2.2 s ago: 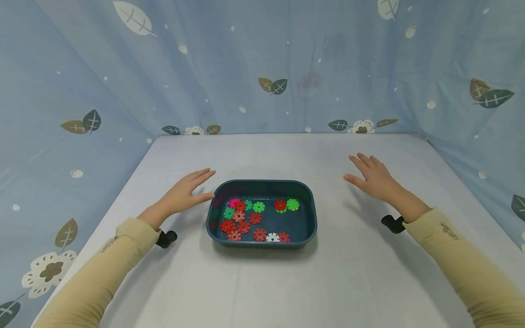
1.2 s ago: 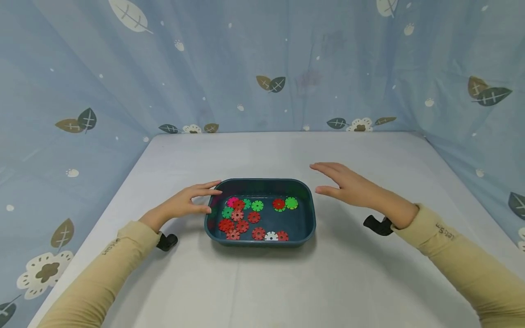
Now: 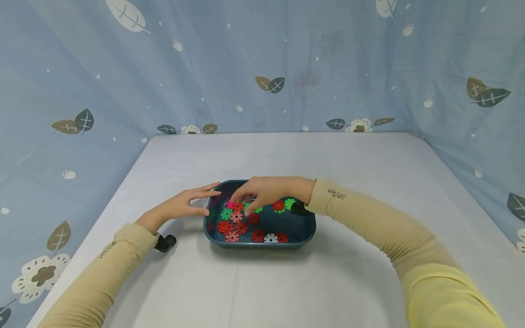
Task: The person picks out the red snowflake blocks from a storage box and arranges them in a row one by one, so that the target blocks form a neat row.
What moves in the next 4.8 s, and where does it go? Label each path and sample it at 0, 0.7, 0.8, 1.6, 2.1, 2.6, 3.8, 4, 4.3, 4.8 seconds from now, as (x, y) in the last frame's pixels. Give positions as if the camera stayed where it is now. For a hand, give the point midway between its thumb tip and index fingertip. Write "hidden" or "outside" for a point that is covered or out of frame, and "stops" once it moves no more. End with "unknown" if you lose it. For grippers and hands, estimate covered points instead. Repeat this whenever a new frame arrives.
red snowflake block: (232, 237) (232, 237) (232, 237) (233, 232) (236, 229) (235, 226) (252, 181) (259, 169) (272, 154) (295, 141)
right hand: (235, 211) (230, 234) (231, 236) (229, 236) (231, 233) (231, 230) (248, 183) (255, 171) (269, 154) (293, 140)

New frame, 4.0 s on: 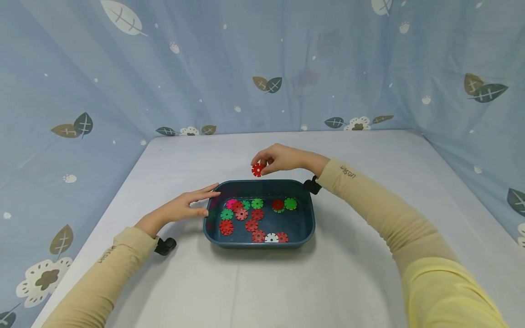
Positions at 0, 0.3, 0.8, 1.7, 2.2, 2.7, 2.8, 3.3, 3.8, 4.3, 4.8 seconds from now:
red snowflake block: (258, 169) (270, 154) (293, 141) (312, 146) (316, 153) (313, 161) (312, 163) (307, 165) stops
right hand: (254, 171) (267, 154) (291, 140) (311, 145) (316, 152) (312, 161) (311, 162) (306, 167) (307, 164) (299, 149) (270, 161)

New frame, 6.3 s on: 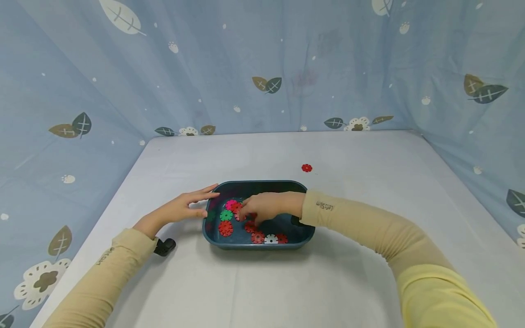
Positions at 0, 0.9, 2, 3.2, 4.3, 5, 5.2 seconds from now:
red snowflake block: (250, 227) (253, 224) (256, 210) (302, 154) (320, 159) (317, 168) (318, 168)
right hand: (244, 228) (249, 229) (250, 214) (299, 155) (318, 158) (318, 166) (319, 167)

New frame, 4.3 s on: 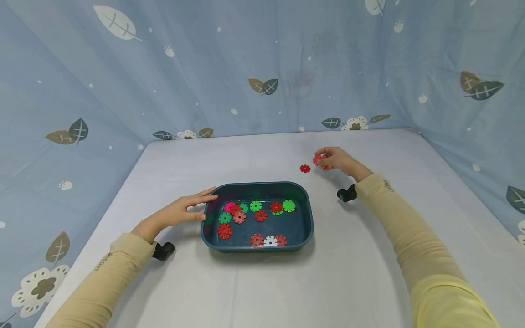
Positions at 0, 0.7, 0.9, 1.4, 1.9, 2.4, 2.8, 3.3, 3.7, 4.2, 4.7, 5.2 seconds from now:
right hand: (316, 158) (317, 167) (317, 168) (316, 169) (316, 168) (315, 167) (317, 158) (297, 154) (272, 162) (242, 188) (233, 211) (234, 220)

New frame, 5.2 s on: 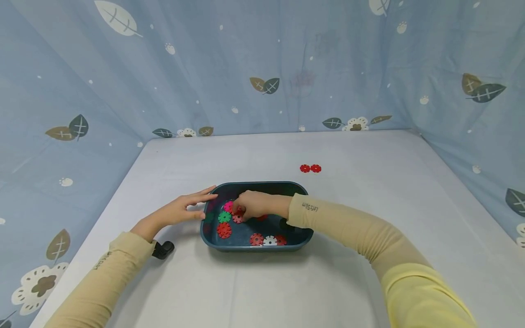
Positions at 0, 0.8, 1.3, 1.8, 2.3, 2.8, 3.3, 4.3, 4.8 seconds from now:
red snowflake block: (238, 217) (238, 219) (237, 220) (236, 213) (245, 199) (261, 180) (285, 162) (323, 157) (326, 160)
right hand: (234, 220) (233, 223) (231, 221) (233, 214) (241, 199) (257, 180) (284, 161) (323, 155) (328, 158)

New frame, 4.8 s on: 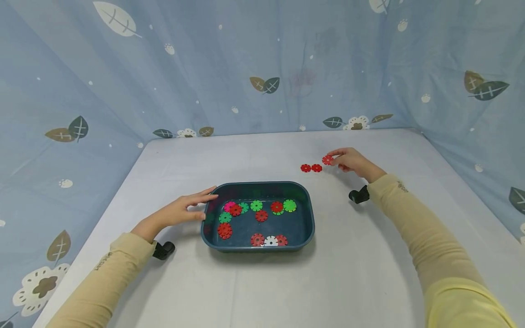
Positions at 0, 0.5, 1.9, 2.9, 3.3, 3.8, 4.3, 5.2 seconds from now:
right hand: (329, 158) (329, 162) (330, 167) (301, 149) (271, 170) (253, 199) (254, 212) (256, 222)

